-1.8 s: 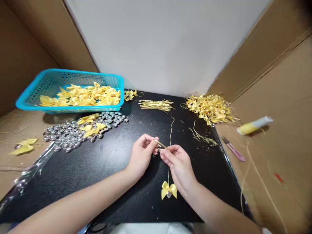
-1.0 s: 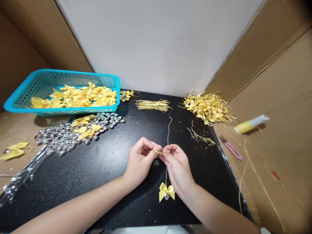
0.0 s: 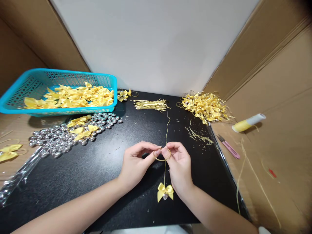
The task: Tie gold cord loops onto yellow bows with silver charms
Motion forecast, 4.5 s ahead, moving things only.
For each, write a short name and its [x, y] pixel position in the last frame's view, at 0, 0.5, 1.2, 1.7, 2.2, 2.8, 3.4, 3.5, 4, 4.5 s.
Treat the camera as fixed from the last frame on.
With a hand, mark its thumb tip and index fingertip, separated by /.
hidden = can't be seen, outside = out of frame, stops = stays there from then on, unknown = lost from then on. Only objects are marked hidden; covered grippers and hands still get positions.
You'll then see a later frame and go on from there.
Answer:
short gold cord loop: [162, 155] [160, 155] [162, 155] [170, 174] [170, 200] [174, 187] [168, 154] [167, 154] [166, 153] [165, 156]
yellow bow with silver charm: [165, 192] [165, 192] [165, 192] [165, 192] [167, 190] [169, 179] [164, 146] [164, 146] [164, 147] [164, 149]
long thin gold thread: [166, 138] [166, 138] [166, 138] [166, 138] [166, 138] [166, 138] [167, 128] stops
left hand: [160, 152]/[159, 151] [158, 150]/[156, 150] [161, 153]/[160, 150] [159, 177]/[160, 172] [164, 184]/[161, 189] [168, 176]/[167, 171] [164, 148]/[164, 151] [163, 149]/[165, 150] [167, 153]/[166, 153] [166, 155]/[167, 155]
right hand: [163, 149]/[167, 148] [163, 150]/[158, 151] [165, 151]/[163, 159] [173, 170]/[175, 181] [174, 190]/[176, 201] [176, 178]/[175, 186] [170, 147]/[169, 153] [170, 148]/[169, 153] [169, 149]/[167, 156] [169, 150]/[167, 156]

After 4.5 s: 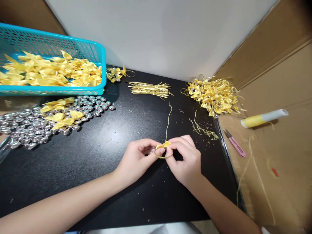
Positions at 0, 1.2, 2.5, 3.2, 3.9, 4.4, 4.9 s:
short gold cord loop: [164, 153] [167, 151] [159, 145] [147, 133] [142, 127] [141, 162] [147, 212]
yellow bow with silver charm: [163, 146] [166, 145] [161, 147] [154, 137] [150, 128] [155, 183] outside
long thin gold thread: [169, 120] [168, 121] [168, 119] [172, 141] [188, 144] [174, 152] [174, 145]
left hand: [166, 152]/[166, 151] [161, 149]/[161, 151] [163, 152]/[160, 156] [156, 137]/[154, 139] [151, 129]/[150, 129] [157, 166]/[148, 159] [165, 217]/[159, 204]
right hand: [170, 147]/[167, 154] [172, 146]/[169, 154] [164, 151]/[161, 144] [202, 150]/[196, 155] [261, 149]/[256, 152] [182, 133]/[183, 134] [180, 101]/[181, 105]

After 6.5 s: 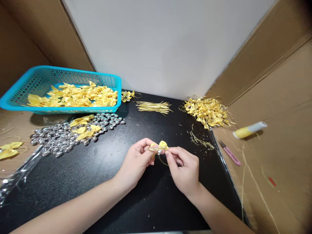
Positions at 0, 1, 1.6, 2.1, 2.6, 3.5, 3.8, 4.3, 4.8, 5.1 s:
short gold cord loop: [155, 150] [154, 151] [154, 156] [155, 153] [156, 155] [156, 163] [157, 167] [157, 168] [154, 158] [154, 154]
yellow bow with silver charm: [160, 147] [162, 153] [161, 153] [160, 154] [162, 156] stops
left hand: [160, 147]/[157, 152] [162, 152]/[163, 151] [162, 156]/[164, 155] [163, 155]/[164, 154] [163, 156]/[160, 155] [159, 159]/[160, 160] [157, 163]/[161, 163] [158, 163]/[159, 162] [162, 157]/[155, 157] [165, 157]/[156, 156]
right hand: [169, 153]/[165, 156] [172, 164]/[166, 165] [170, 164]/[164, 164] [169, 159]/[162, 159] [171, 157]/[165, 157] [172, 160]/[167, 164] [171, 161]/[168, 165] [170, 161]/[166, 166] [166, 158]/[164, 164] [166, 158]/[164, 164]

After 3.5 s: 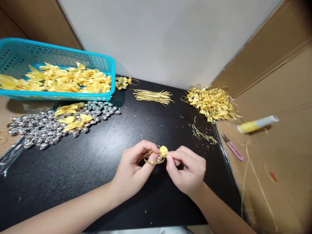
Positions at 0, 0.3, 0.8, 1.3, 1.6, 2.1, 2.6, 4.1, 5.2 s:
short gold cord loop: [154, 159] [155, 164] [155, 164] [152, 153] [151, 149] [151, 150] [151, 156] [153, 151] [151, 150]
left hand: [157, 155]/[159, 156] [155, 159]/[159, 159] [156, 158]/[158, 158] [161, 153]/[153, 153] [164, 153]/[154, 151] [164, 154]/[157, 154] [161, 153]/[154, 157] [161, 151]/[158, 149] [162, 153]/[155, 152]
right hand: [172, 156]/[166, 160] [171, 157]/[167, 162] [169, 157]/[165, 162] [166, 154]/[163, 159] [165, 154]/[163, 159] [166, 154]/[163, 159] [165, 153]/[163, 160] [168, 156]/[167, 164] [169, 155]/[167, 163]

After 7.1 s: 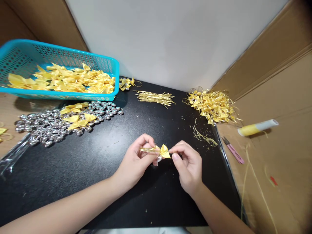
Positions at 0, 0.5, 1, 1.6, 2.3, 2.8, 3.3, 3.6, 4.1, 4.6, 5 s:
short gold cord loop: [150, 150] [150, 151] [152, 153] [158, 148] [158, 149] [157, 148] [155, 144] [154, 143] stops
yellow bow with silver charm: [163, 152] [164, 151] [162, 152] [161, 150] [162, 153] [163, 152] [161, 148] [161, 146] stops
long thin gold thread: [170, 153] [174, 156] [173, 158] [171, 161] [172, 156] [174, 153] [194, 144] [176, 150] [169, 162] [164, 166] [158, 172]
left hand: [162, 151]/[152, 150] [164, 150]/[153, 149] [163, 151]/[153, 150] [160, 149]/[151, 151] [161, 153]/[153, 154] [161, 149]/[151, 149] [161, 147]/[152, 145] [161, 145]/[152, 143] [160, 143]/[151, 142] stops
right hand: [174, 153]/[170, 158] [176, 148]/[171, 149] [169, 150]/[166, 155] [165, 153]/[162, 149] [168, 153]/[167, 158] [184, 154]/[180, 158] [245, 145]/[254, 141] [194, 146]/[190, 148] [181, 159]/[177, 161] [178, 159]/[171, 162] [172, 169]/[164, 174]

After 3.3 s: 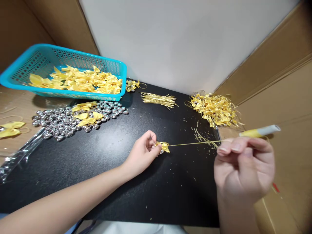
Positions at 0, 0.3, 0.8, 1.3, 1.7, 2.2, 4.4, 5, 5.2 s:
short gold cord loop: [157, 144] [157, 142] [156, 142] [157, 143] [156, 142] [155, 140] [162, 135] [166, 139] [165, 139]
yellow bow with silver charm: [163, 147] [164, 145] [163, 145] [163, 145] [162, 144] [161, 142] [164, 141] [170, 146] [169, 144]
long thin gold thread: [195, 144] [177, 149] [170, 159] [165, 163] [160, 168] [182, 159] [202, 150] [171, 169] [170, 168]
left hand: [163, 146]/[155, 144] [163, 144]/[154, 142] [162, 143]/[154, 141] [161, 143]/[154, 143] [160, 143]/[154, 143] [159, 141]/[153, 141] [163, 141]/[158, 138] [171, 148]/[170, 144] [171, 149]/[169, 144]
right hand: [242, 146]/[250, 142] [195, 146]/[191, 147] [182, 157]/[178, 159] [179, 158]/[173, 160] [173, 167]/[165, 171] [230, 170]/[230, 178] [295, 162]/outside [171, 152]/[169, 155] [172, 152]/[171, 157]

